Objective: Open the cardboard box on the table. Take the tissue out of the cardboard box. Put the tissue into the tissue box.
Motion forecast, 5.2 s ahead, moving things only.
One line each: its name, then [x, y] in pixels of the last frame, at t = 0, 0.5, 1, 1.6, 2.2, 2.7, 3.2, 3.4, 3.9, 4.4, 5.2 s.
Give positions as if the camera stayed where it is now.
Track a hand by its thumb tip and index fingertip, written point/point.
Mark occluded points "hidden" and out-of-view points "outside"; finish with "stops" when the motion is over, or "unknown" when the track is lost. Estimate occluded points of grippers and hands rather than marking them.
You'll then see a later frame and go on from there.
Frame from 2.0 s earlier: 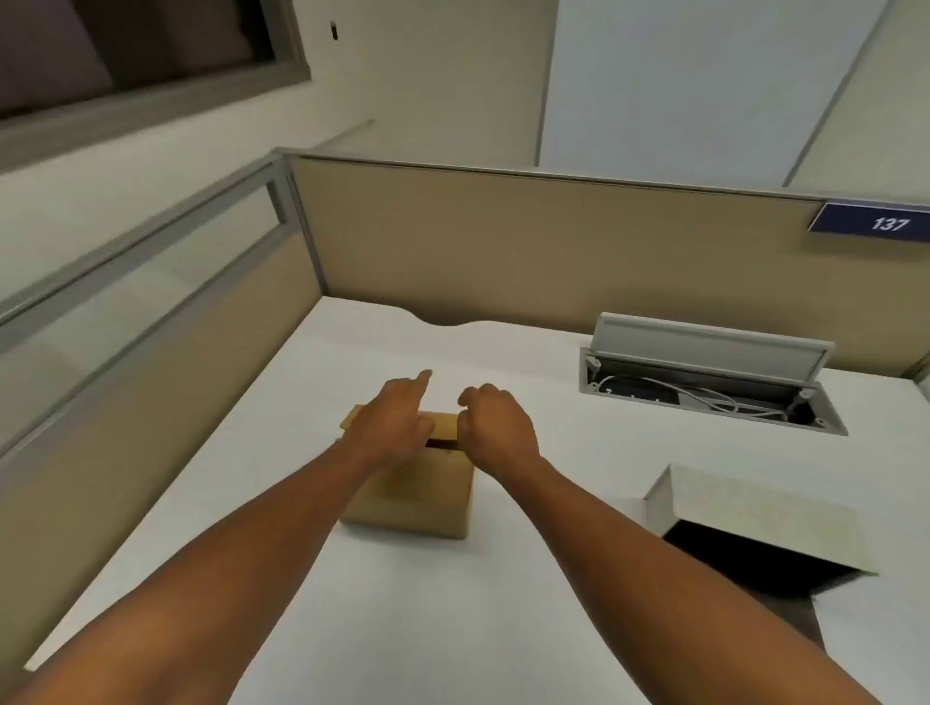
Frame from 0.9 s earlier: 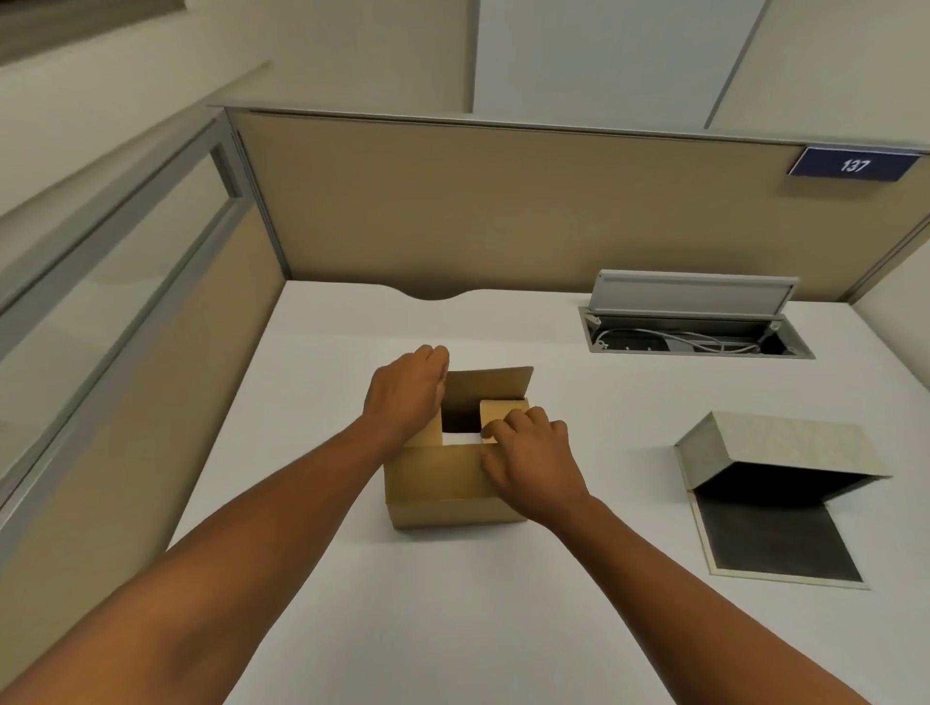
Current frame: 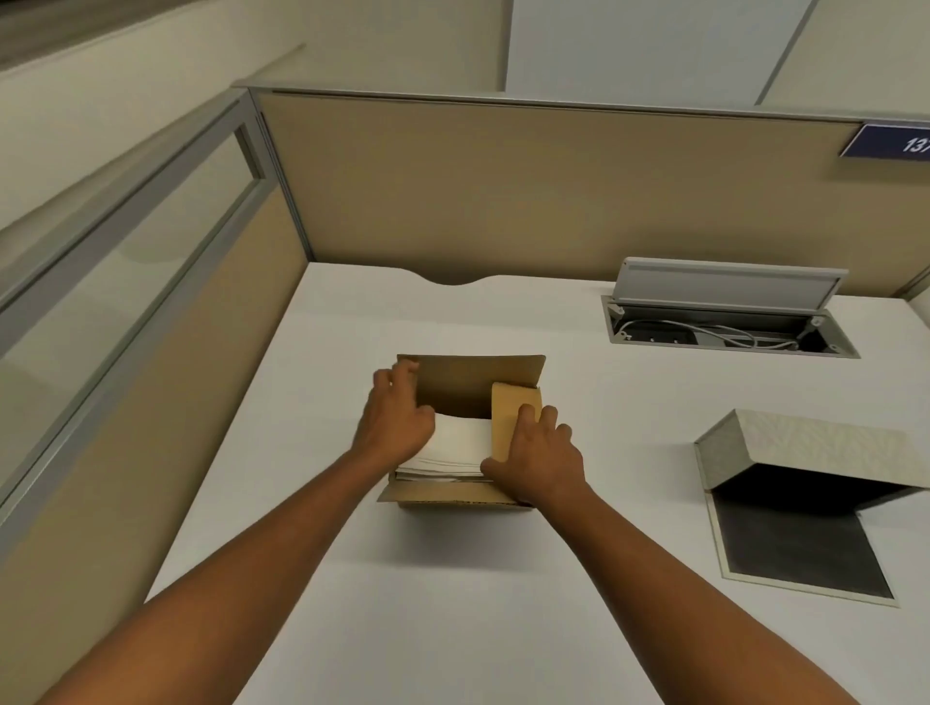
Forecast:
stack of white tissues: [456, 446] [456, 446] [456, 446] [491, 435] [504, 420] [507, 407] [536, 402] [578, 425] [790, 520] [914, 570] [884, 545]
left hand: [426, 406]/[414, 364] [413, 406]/[425, 400] [487, 434]/[461, 404] [480, 464]/[445, 431] [480, 453]/[465, 423] [486, 428]/[470, 382] [513, 413]/[498, 359] [550, 436]/[539, 383] [716, 516]/[685, 453] [802, 530]/[764, 492] [796, 518]/[751, 513]
right hand: [483, 460]/[523, 416] [576, 433]/[565, 428] [591, 455]/[577, 441] [593, 454]/[579, 441] [595, 451]/[580, 444] [586, 414]/[605, 402] [559, 429]/[601, 342] [604, 421]/[634, 341] [780, 487]/[765, 448] [896, 536]/[855, 517] [915, 515]/[873, 526]

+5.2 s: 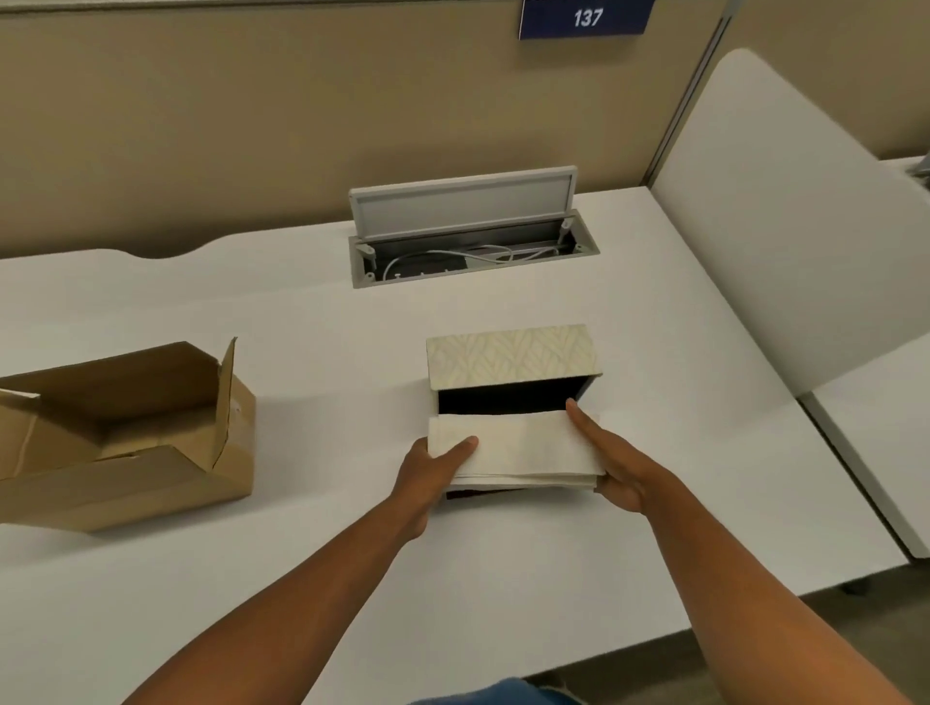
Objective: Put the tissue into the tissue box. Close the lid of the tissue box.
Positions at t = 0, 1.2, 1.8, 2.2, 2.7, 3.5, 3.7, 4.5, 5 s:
stack of white tissues: [514, 448] [523, 423] [518, 417] [518, 415] [519, 412] [514, 420] [514, 419] [517, 448] hidden
cream patterned tissue box: [513, 378] [513, 378] [513, 378] [513, 378] [513, 378] [522, 374] [521, 374] [523, 404] [523, 424]
left hand: [475, 436]/[456, 438] [472, 409]/[454, 412] [452, 410]/[432, 415] [462, 411]/[444, 422] [451, 387]/[408, 381] [510, 366]/[491, 325] [509, 364]/[491, 324] [518, 416]/[501, 374] [515, 467]/[509, 436]
right hand: [560, 406]/[545, 423] [585, 404]/[581, 410] [574, 407]/[574, 411] [571, 396]/[571, 400] [606, 374]/[603, 374] [527, 462]/[526, 419] [529, 461]/[525, 415] [547, 479]/[541, 445] [636, 431]/[611, 442]

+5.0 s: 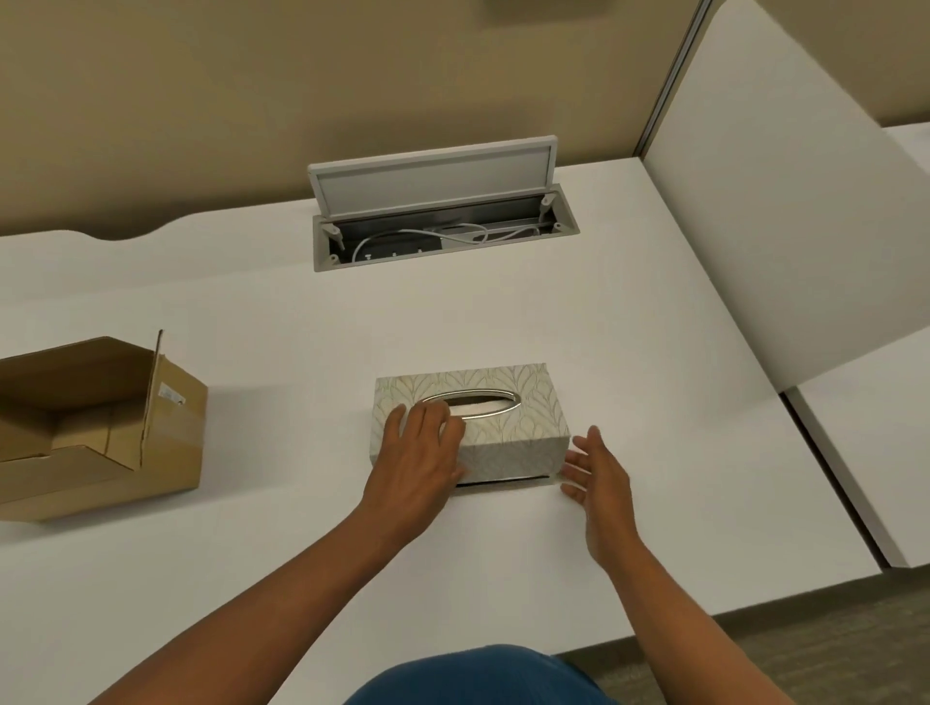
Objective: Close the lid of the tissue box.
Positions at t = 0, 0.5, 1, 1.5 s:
cream patterned tissue box: [471, 422] [468, 435] stops
left hand: [456, 468]/[448, 437] [446, 463]/[425, 434] [400, 451]/[385, 502] [397, 460]/[406, 490]
right hand: [589, 434]/[566, 443] [550, 446]/[540, 458] [551, 446]/[535, 453] [552, 440]/[543, 463]

